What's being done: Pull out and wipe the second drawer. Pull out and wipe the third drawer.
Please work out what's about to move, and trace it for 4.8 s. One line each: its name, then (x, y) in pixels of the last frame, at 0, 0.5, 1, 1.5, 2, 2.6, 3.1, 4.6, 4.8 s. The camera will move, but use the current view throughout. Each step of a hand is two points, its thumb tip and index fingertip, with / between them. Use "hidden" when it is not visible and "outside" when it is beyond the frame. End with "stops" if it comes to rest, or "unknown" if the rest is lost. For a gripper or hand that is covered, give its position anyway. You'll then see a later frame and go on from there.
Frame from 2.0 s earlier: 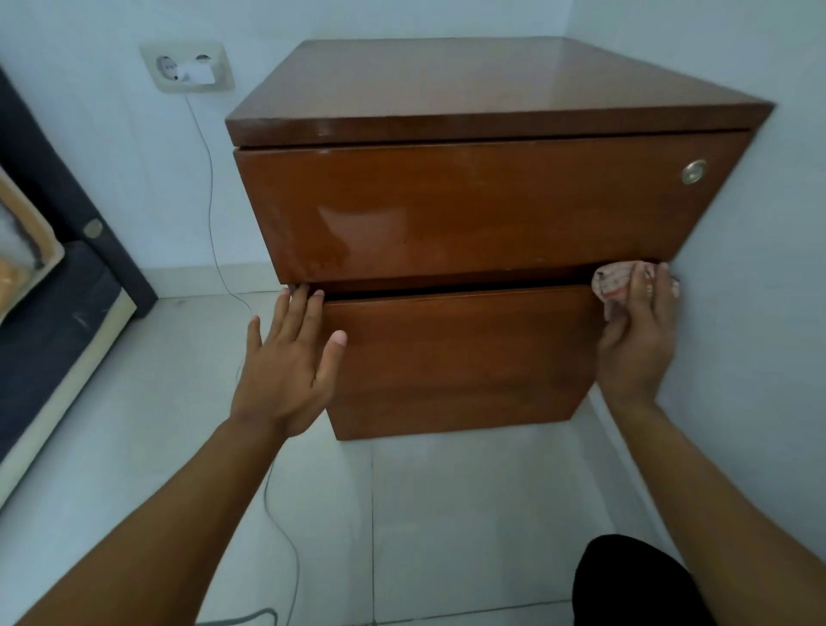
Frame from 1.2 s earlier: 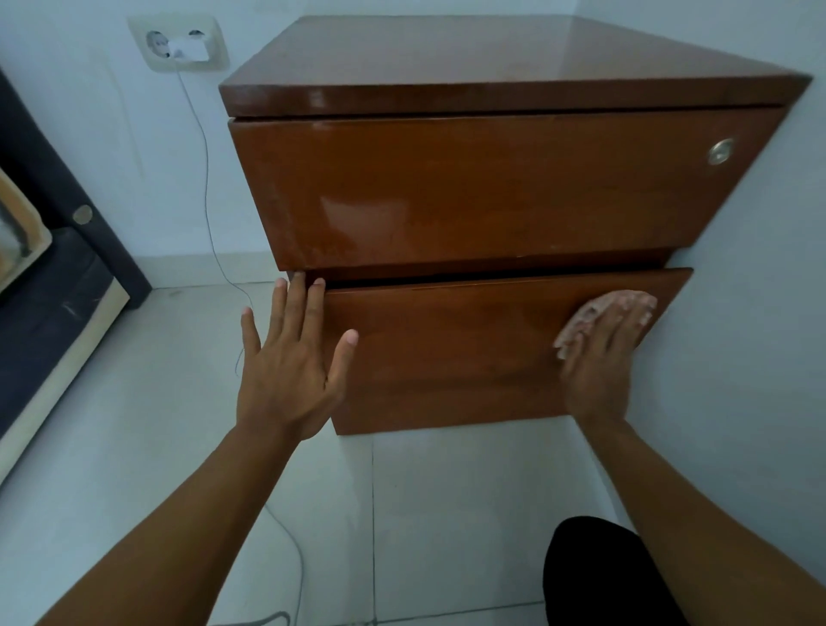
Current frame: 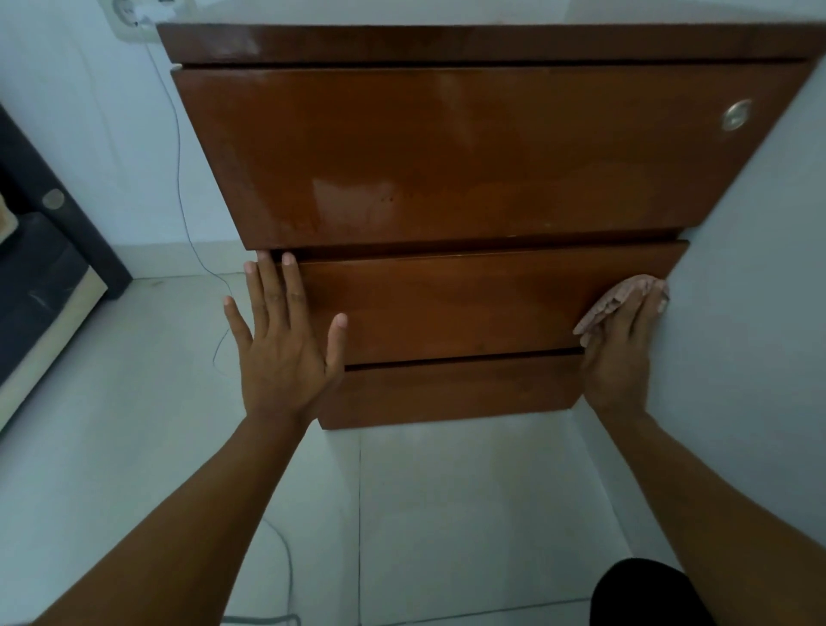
red and white checked cloth: (619, 303) (483, 429) (473, 434) (480, 431) (489, 433) (385, 389) (490, 384) (584, 376) (569, 366)
glossy brown wooden drawer: (458, 390) (458, 390) (445, 393) (436, 405) (430, 413) (436, 388) (438, 383) (456, 413) (450, 420)
left hand: (340, 312)/(283, 259) (352, 420)/(329, 381) (361, 398)/(330, 362) (364, 390)/(334, 371) (360, 386)/(337, 373) (321, 404)/(328, 394) (347, 425)/(329, 382) (334, 425)/(310, 384) (332, 422)/(311, 383)
right hand: (605, 328)/(643, 292) (482, 396)/(497, 368) (467, 398)/(487, 352) (474, 394)/(488, 351) (465, 395)/(485, 351) (360, 403)/(355, 385) (485, 396)/(473, 379) (602, 396)/(591, 370) (581, 379)/(579, 355)

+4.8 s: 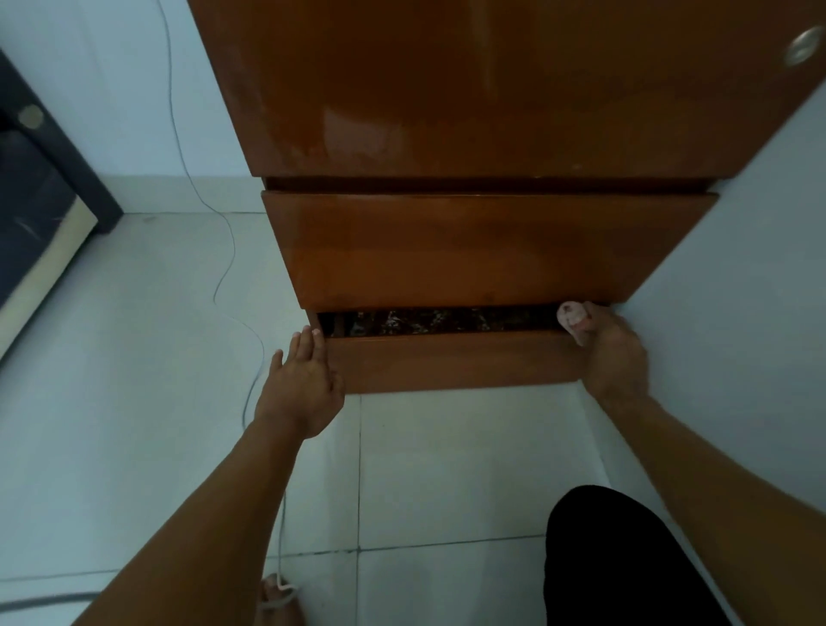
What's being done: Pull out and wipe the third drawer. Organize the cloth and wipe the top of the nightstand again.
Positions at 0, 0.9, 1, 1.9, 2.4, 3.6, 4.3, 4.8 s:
red and white checked cloth: (576, 320) (594, 327) (547, 332) (594, 337) (444, 359) (474, 412) (475, 401) (462, 357)
glossy brown wooden drawer: (465, 361) (456, 363) (452, 366) (456, 362) (460, 363) (460, 363) (458, 341) (437, 333)
left hand: (337, 364)/(316, 325) (353, 375)/(322, 331) (355, 375)/(323, 331) (361, 371)/(322, 329) (362, 371)/(322, 330) (384, 383)/(353, 341) (390, 355)/(354, 312) (437, 323)/(441, 357)
right hand: (586, 333)/(587, 310) (585, 342)/(600, 320) (539, 352)/(555, 324) (567, 360)/(602, 332) (438, 384)/(445, 354) (487, 383)/(514, 340) (477, 369)/(505, 316) (484, 323)/(491, 277)

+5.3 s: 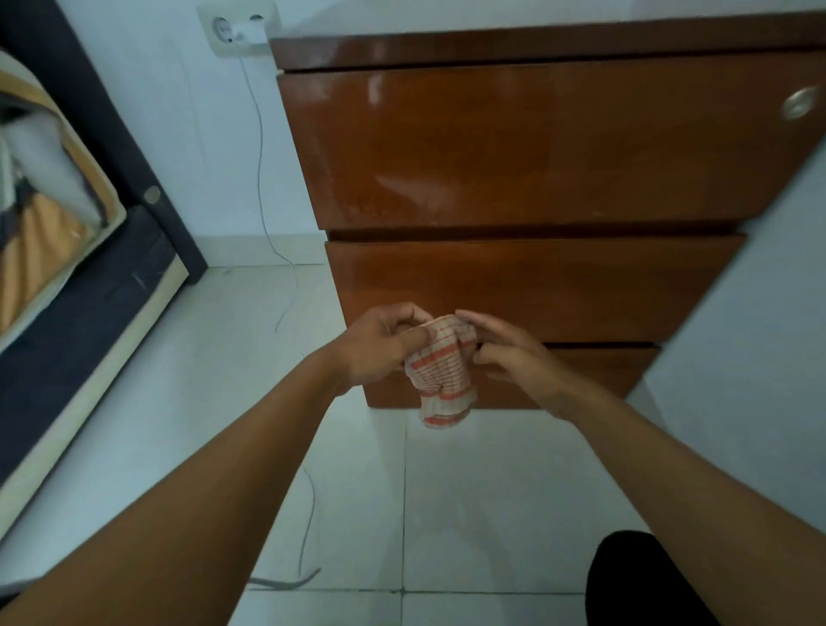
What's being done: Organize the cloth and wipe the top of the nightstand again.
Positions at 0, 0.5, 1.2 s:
red and white checked cloth: (443, 369) (505, 61) outside
left hand: (431, 321)/(438, 328) outside/(453, 8) outside
right hand: (468, 347)/(455, 315) (552, 21)/(534, 80) outside

